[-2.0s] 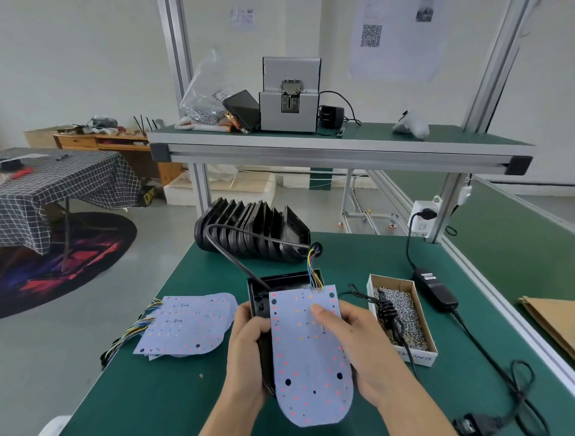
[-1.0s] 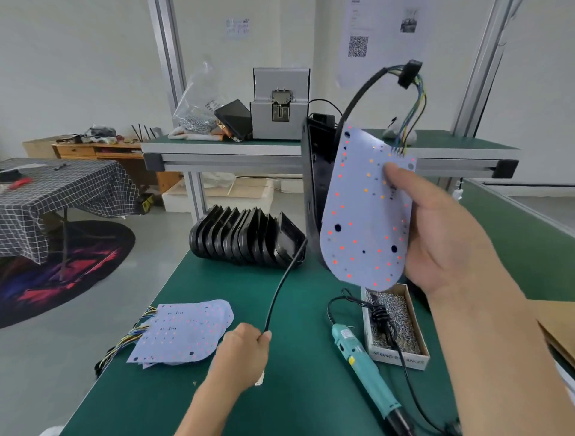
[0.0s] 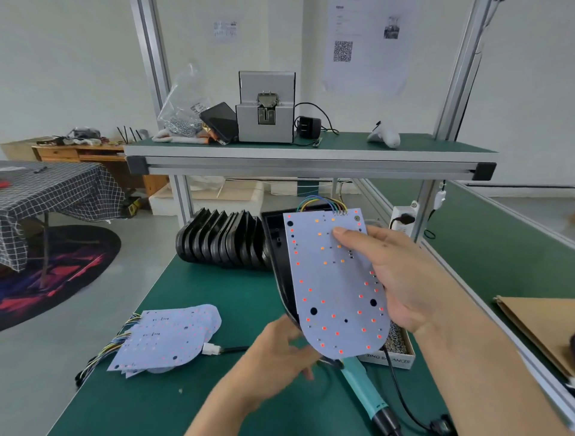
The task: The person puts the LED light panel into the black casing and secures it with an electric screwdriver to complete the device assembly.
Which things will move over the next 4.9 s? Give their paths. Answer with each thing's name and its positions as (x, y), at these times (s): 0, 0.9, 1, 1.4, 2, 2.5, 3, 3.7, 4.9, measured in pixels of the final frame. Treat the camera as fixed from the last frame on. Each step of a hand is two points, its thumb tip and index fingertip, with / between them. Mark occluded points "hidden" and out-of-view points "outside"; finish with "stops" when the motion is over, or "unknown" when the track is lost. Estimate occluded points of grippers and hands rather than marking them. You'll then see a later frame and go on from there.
white LED panel with cable: (335, 281) (311, 376) (309, 383) (300, 410) (308, 422) (310, 412) (303, 409) (294, 386) (297, 364)
black plastic casing: (280, 265) (265, 345) (265, 349) (265, 354) (270, 359) (266, 355) (259, 355) (260, 357) (258, 341)
left hand: (319, 348)/(328, 338) (233, 284)/(271, 293) (231, 287)/(266, 296) (233, 294)/(270, 303) (233, 296)/(272, 304) (222, 290)/(264, 297) (221, 286)/(252, 323) (224, 279)/(263, 309) (276, 307)/(278, 283)
right hand: (333, 233)/(322, 243) (302, 340)/(297, 333) (297, 342)/(297, 316) (261, 305)/(262, 302) (262, 311)/(263, 304) (270, 307)/(268, 299) (260, 316)/(262, 317) (267, 306)/(252, 299) (269, 279)/(277, 268)

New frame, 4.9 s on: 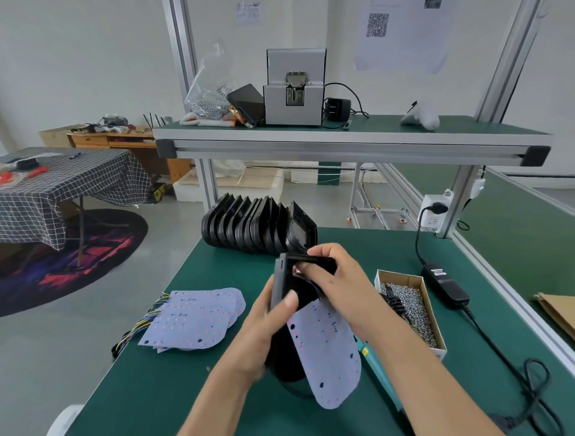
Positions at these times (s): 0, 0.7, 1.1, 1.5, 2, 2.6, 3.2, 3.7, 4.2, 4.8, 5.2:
white LED panel with cable: (325, 351) (319, 356) (305, 328) (302, 322) (298, 322) (301, 328) (312, 329) (319, 344) (322, 350) (329, 344) (325, 342)
black plastic casing: (286, 325) (276, 306) (271, 318) (294, 320) (297, 320) (301, 326) (312, 329) (322, 346) (326, 350) (332, 345) (327, 343)
left hand: (306, 293)/(306, 269) (276, 265)/(314, 281) (278, 274)/(316, 286) (273, 274)/(309, 281) (279, 276)/(309, 281) (284, 287)/(312, 288) (278, 282)/(317, 293) (300, 306)/(304, 328) (306, 317)/(315, 322) (319, 312)/(317, 301) (309, 305)/(307, 297)
right hand: (297, 264)/(305, 254) (303, 316)/(301, 295) (301, 287)/(307, 274) (303, 276)/(308, 262) (302, 287)/(307, 259) (306, 294)/(316, 260) (315, 291)/(333, 245) (333, 286)/(337, 276) (332, 286)/(341, 280) (336, 283)/(344, 272) (336, 297)/(337, 284)

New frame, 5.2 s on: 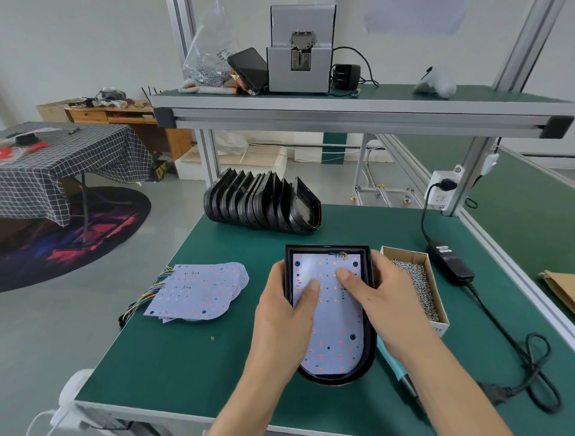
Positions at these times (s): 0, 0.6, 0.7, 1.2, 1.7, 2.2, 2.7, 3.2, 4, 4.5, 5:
white LED panel with cable: (329, 314) (322, 289) (322, 271) hidden hidden hidden hidden hidden hidden hidden hidden
black plastic casing: (331, 315) (328, 300) (332, 297) (349, 327) (351, 334) (354, 334) (360, 332) (364, 332) (362, 331) (361, 333) (342, 335)
left hand: (313, 278)/(311, 269) (310, 283)/(301, 256) (325, 296)/(316, 259) (308, 313)/(315, 312) (330, 313)/(331, 314) (324, 313)/(331, 317) (333, 312)/(338, 321) (340, 304)/(347, 316) (332, 313)/(344, 323) (343, 292)/(348, 269) (323, 304)/(331, 294)
right hand: (340, 270)/(341, 257) (329, 281)/(369, 233) (318, 290)/(347, 236) (361, 283)/(352, 275) (345, 303)/(334, 274) (345, 310)/(339, 306) (365, 304)/(354, 296) (370, 295)/(356, 289) (370, 294)/(350, 290) (350, 292)/(345, 283) (346, 328)/(346, 274)

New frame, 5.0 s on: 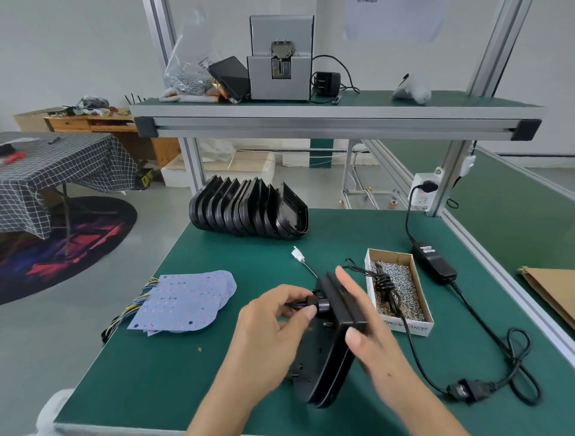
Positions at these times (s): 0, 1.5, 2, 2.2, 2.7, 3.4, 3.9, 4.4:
black plastic casing: (328, 340) (326, 332) (328, 324) (331, 326) (322, 320) (324, 316) (325, 324) (327, 324)
left hand: (309, 309)/(317, 299) (310, 295)/(311, 280) (314, 290)/(319, 272) (313, 288)/(313, 271) (306, 297)/(302, 315) (316, 306)/(311, 326) (316, 316)/(322, 297) (321, 314)/(323, 307)
right hand: (331, 333)/(331, 278) (320, 282)/(304, 254) (338, 278)/(320, 252) (345, 280)/(324, 254) (330, 295)/(326, 269) (328, 293)/(331, 275) (321, 297)/(325, 270) (328, 292)/(327, 272)

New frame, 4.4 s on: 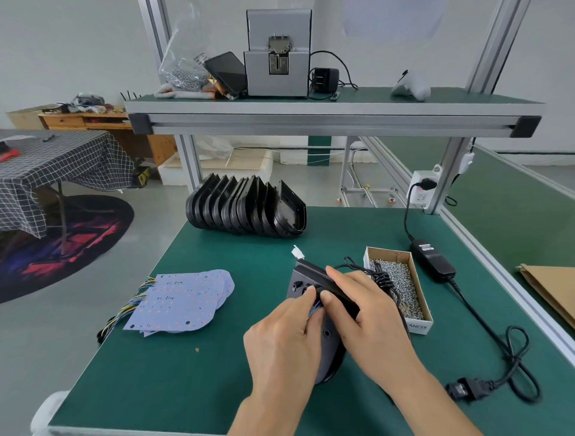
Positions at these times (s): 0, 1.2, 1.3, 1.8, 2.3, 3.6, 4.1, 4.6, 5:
white LED panel with cable: hidden hidden hidden hidden hidden (278, 277) (301, 292) (289, 295) (308, 313)
black plastic casing: (326, 324) (319, 324) (319, 327) (302, 320) (313, 315) (278, 275) (302, 291) (290, 295) (312, 312)
teal electric screwdriver: (371, 355) (371, 355) (371, 355) (371, 355) (371, 355) (371, 355) (368, 341) (365, 333) (369, 329)
left hand: (320, 313)/(321, 306) (317, 306)/(319, 298) (316, 309)/(314, 303) (279, 292)/(285, 308) (291, 291)/(294, 319) (249, 286)/(269, 272) (297, 319)/(297, 293) (281, 319)/(284, 304) (297, 325)/(297, 319)
right hand: (327, 292)/(325, 271) (317, 286)/(321, 275) (323, 291)/(321, 272) (292, 319)/(311, 252) (303, 330)/(324, 236) (316, 290)/(313, 274) (320, 318)/(328, 305) (374, 363)/(379, 362) (357, 348)/(378, 338)

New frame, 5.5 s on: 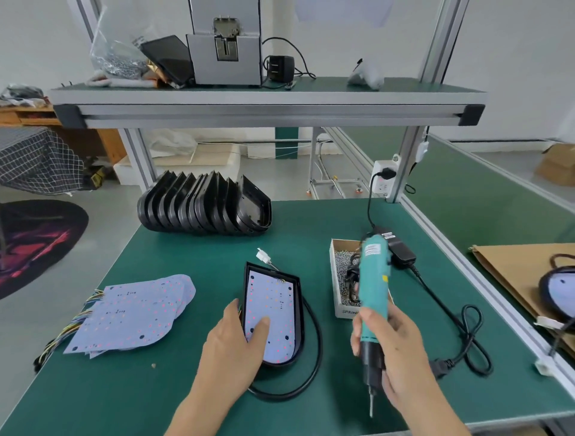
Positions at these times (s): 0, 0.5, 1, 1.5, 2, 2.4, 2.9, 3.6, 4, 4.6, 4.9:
white LED panel with cable: (270, 316) (267, 298) (267, 298) (267, 298) (267, 298) (267, 298) (267, 298) (267, 298) (267, 298) (269, 316) (265, 317)
black plastic casing: (273, 315) (269, 297) (269, 297) (269, 297) (269, 297) (269, 297) (269, 297) (269, 297) (269, 297) (270, 316) (267, 317)
teal electric screwdriver: (374, 301) (454, 287) (427, 296) (419, 295) (428, 269) (408, 256) (404, 261) (402, 260) (389, 274) (354, 286) (331, 293)
small silver screw: hidden hidden hidden hidden hidden (302, 305) (306, 311) (301, 313) (300, 318) (280, 334) (273, 339)
left hand: (264, 318)/(245, 304) (353, 288)/(352, 290) (345, 292)/(349, 289) (345, 293)/(347, 286) (324, 290)/(322, 289) (296, 297)/(306, 316) (297, 298)/(306, 322) (294, 302)/(301, 325) (291, 312)/(296, 327) (258, 319)/(243, 322) (256, 337)/(246, 341)
right hand: (360, 313)/(355, 313) (434, 275)/(416, 256) (404, 289)/(386, 277) (396, 288)/(383, 278) (420, 249)/(411, 250) (402, 229)/(392, 227) (393, 237)/(382, 235) (392, 237)/(381, 235) (385, 247)/(375, 246) (345, 264)/(341, 263) (327, 271)/(326, 272)

